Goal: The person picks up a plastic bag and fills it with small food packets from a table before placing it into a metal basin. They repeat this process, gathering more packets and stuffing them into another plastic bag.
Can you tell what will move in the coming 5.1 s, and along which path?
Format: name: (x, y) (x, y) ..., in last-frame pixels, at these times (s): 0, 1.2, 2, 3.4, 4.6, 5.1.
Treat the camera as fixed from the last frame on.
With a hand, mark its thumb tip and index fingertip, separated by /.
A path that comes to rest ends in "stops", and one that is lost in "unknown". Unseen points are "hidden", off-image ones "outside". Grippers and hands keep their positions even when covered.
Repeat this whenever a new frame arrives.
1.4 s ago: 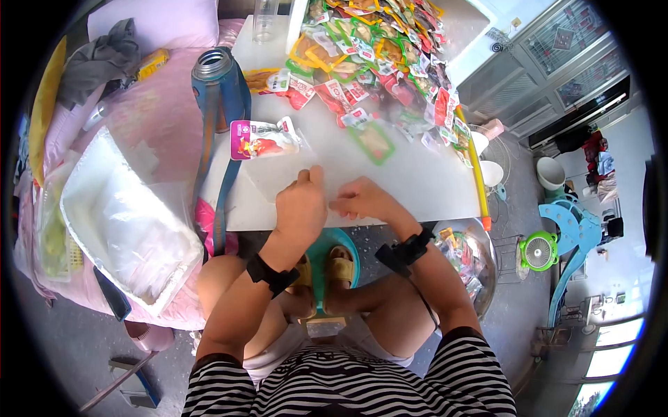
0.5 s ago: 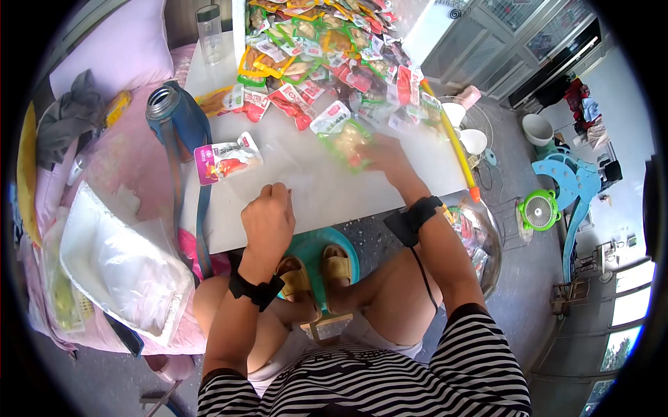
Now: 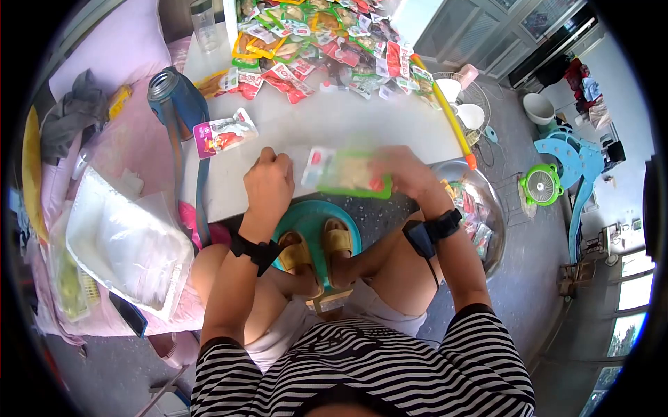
clear plastic bag: (266, 146) (293, 165) (273, 151) (268, 152) (274, 152) (274, 156)
green-edged food packet: (348, 172) (299, 166) (273, 149) (263, 145) (274, 148) (264, 148)
green-edged food packet: hidden hidden hidden (302, 75) (346, 162) (310, 163)
left hand: (287, 167)/(283, 169) (319, 185)/(322, 167) (309, 181)/(310, 171) (298, 184)/(297, 184) (303, 168)/(302, 169) (306, 175)/(307, 164)
right hand: (370, 165)/(368, 164) (329, 176)/(327, 177) (317, 161)/(310, 158) (322, 84)/(325, 83) (377, 148)/(372, 146) (330, 175)/(328, 179)

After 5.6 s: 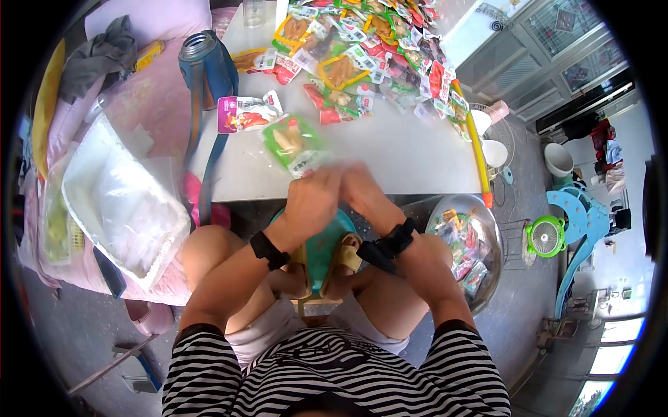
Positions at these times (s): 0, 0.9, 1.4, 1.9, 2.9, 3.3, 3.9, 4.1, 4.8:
clear plastic bag: (295, 149) (284, 143) (293, 145) (294, 144) (286, 151) (277, 159) (277, 151) stops
green-edged food packet: (295, 146) (346, 164) (378, 170) (392, 182) (279, 153) (268, 166) (268, 157) stops
yellow-edged food packet: (345, 69) (345, 69) (345, 69) (345, 69) (345, 69) (345, 69) (341, 60) (366, 73) (374, 93)
left hand: (333, 184)/(338, 172) (311, 167)/(308, 165) (317, 175)/(319, 169) (323, 172)/(320, 173) (324, 178)/(327, 172) (313, 179)/(312, 174) (301, 182)/(303, 180) stops
right hand: (334, 170)/(327, 169) (383, 160)/(382, 170) (368, 188)/(380, 168) (423, 161)/(409, 173) (317, 179)/(310, 176) (331, 179)/(332, 187) (318, 77)/(322, 68) (351, 92)/(356, 89) (331, 80)/(341, 50)

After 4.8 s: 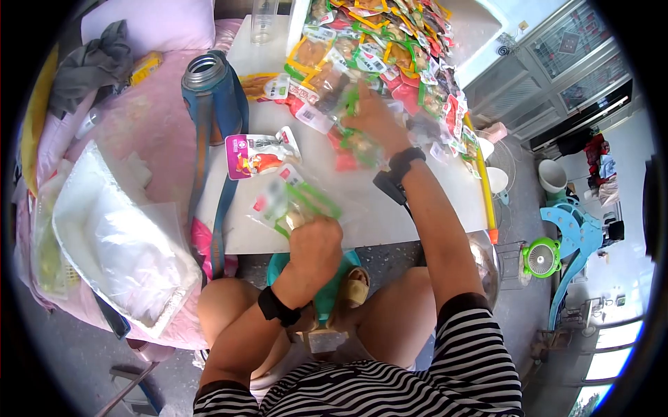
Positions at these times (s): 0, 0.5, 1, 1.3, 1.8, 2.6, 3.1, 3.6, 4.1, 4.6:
clear plastic bag: (295, 204) (292, 200) (292, 200) (288, 200) (289, 204) (288, 186) (285, 181) (318, 196) (485, 256) (452, 312)
green-edged food packet: hidden (412, 115) (397, 193) (407, 218) (349, 215) (295, 183) (294, 184) (323, 193) (486, 256) (452, 313)
yellow-edged food packet: (392, 131) (396, 147) stops
left hand: (325, 236)/(327, 234) (330, 234)/(327, 233) (343, 232)/(336, 235) (343, 229)/(337, 233) (344, 241)/(345, 241) (334, 234)/(331, 233) (337, 252)/(334, 241) (347, 244)/(352, 239) (392, 282)/(407, 268) (384, 271)/(400, 261)
right hand: (350, 117)/(363, 83) (422, 130)/(428, 136) (408, 219)/(415, 208) (435, 225)/(430, 220) (380, 221)/(373, 213) (341, 233)/(331, 230) (349, 201)/(356, 200) (385, 226)/(364, 240) (523, 278)/(511, 271) (457, 343)/(455, 339)

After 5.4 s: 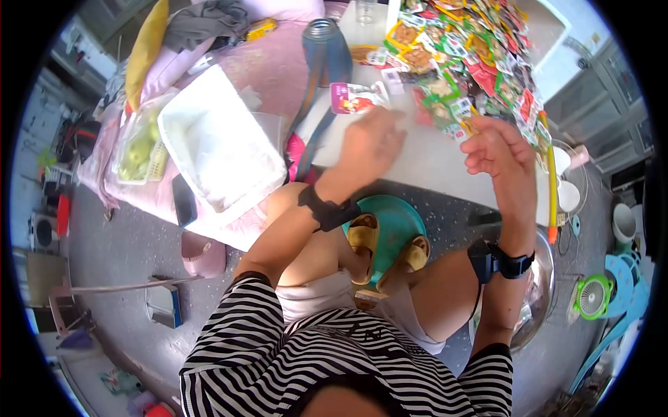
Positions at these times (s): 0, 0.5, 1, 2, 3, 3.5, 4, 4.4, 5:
clear plastic bag: hidden (214, 148) (415, 133) (400, 132) (386, 124) (380, 133) (383, 131) (401, 136) (390, 139)
small green food packet: (445, 119) (445, 119) (445, 119) (445, 119) (445, 119) (445, 119) (430, 166) (428, 179) (407, 156)
left hand: (395, 135)/(396, 115) (203, 145)/(193, 144) (367, 87)/(369, 84) (412, 161)/(407, 161) (400, 153)/(401, 143) (402, 165)/(400, 162) (400, 152)/(397, 153) (414, 163)/(421, 152) (415, 162)/(421, 153)
right hand: (490, 135)/(475, 127) (438, 150)/(431, 151) (415, 158)/(396, 141) (432, 141)/(427, 158) (437, 147)/(441, 152) (456, 130)/(457, 124) (451, 174)/(444, 163) (437, 176)/(428, 169) (430, 166)/(428, 167)

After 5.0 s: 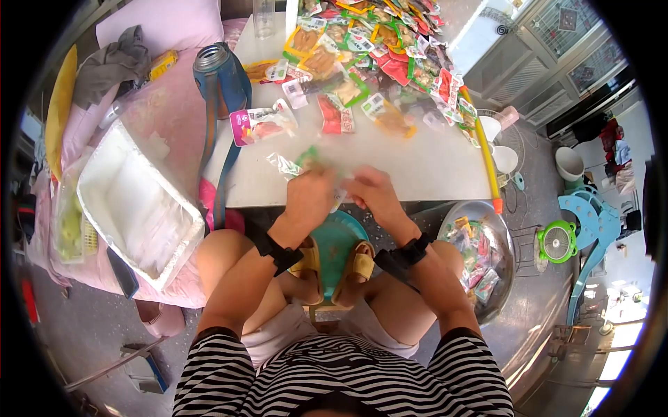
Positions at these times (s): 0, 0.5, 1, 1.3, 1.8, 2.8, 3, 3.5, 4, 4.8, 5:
clear plastic bag: (299, 163) (296, 155) (304, 154) (308, 156) (317, 145) (312, 146) (310, 147) (307, 147) (311, 151) (302, 153) (298, 152)
small green food packet: (322, 174) (330, 174) (307, 155) (308, 155) (318, 144) (311, 143) (310, 144) (309, 143) (309, 145) (291, 138) (289, 136)
small green food packet: (424, 75) (424, 75) (424, 75) (424, 75) (424, 75) (424, 75) (424, 75) (419, 75) (415, 143) (315, 164) (305, 162)
left hand: (330, 180)/(335, 169) (319, 172)/(324, 159) (331, 183)/(338, 170) (341, 191)/(352, 173) (327, 193)/(326, 169) (323, 194)/(325, 185) (323, 197)/(322, 195) (322, 200)/(322, 194) (326, 192)/(325, 192) (330, 191)/(335, 171) (327, 193)/(330, 178)
right hand: (347, 181)/(346, 181) (356, 169)/(348, 170) (345, 180)/(340, 184) (341, 169)/(333, 168) (343, 170)/(334, 172) (370, 168)/(364, 177) (420, 109)/(419, 114) (419, 84)/(423, 76) (434, 145)/(426, 148) (347, 176)/(337, 172) (343, 182)/(335, 179)

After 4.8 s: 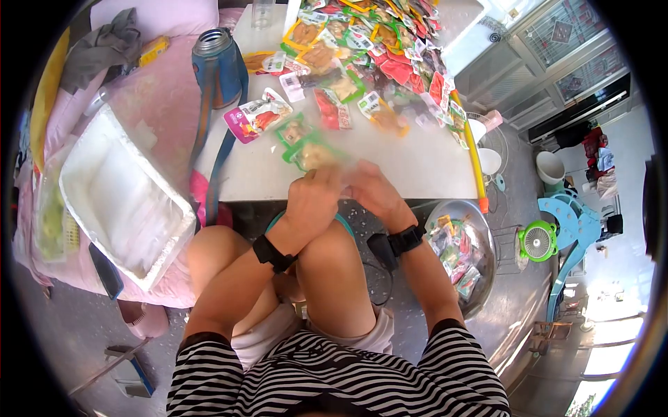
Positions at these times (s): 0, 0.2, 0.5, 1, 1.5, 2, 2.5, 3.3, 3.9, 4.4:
small green food packet: (293, 131) (290, 129) (292, 129) (308, 132) (310, 132) (313, 132) (308, 134) (301, 133) (293, 129) (290, 130)
small green food packet: (318, 158) (306, 156) (286, 152) (295, 149) (301, 141) (303, 147) (293, 157) (284, 157) stops
small green food packet: (457, 122) (457, 122) (457, 122) (457, 122) (458, 120) (473, 129) (407, 187) (406, 181) (342, 169) (323, 164)
left hand: (330, 187)/(337, 167) (327, 189)/(331, 174) (326, 193)/(330, 180) (315, 188)/(314, 159) (316, 183)/(314, 162) (324, 180)/(322, 167) (329, 187)/(324, 186) (324, 184)/(320, 185) (321, 184)/(325, 174) (322, 187)/(326, 173)
right hand: (348, 172)/(338, 168) (342, 178)/(335, 174) (328, 174)/(322, 175) (429, 158)/(424, 158) (461, 129)/(467, 137) (485, 143)/(481, 147) (421, 167)/(420, 162) (407, 188)/(404, 179) (348, 175)/(339, 164) (341, 182)/(338, 174)

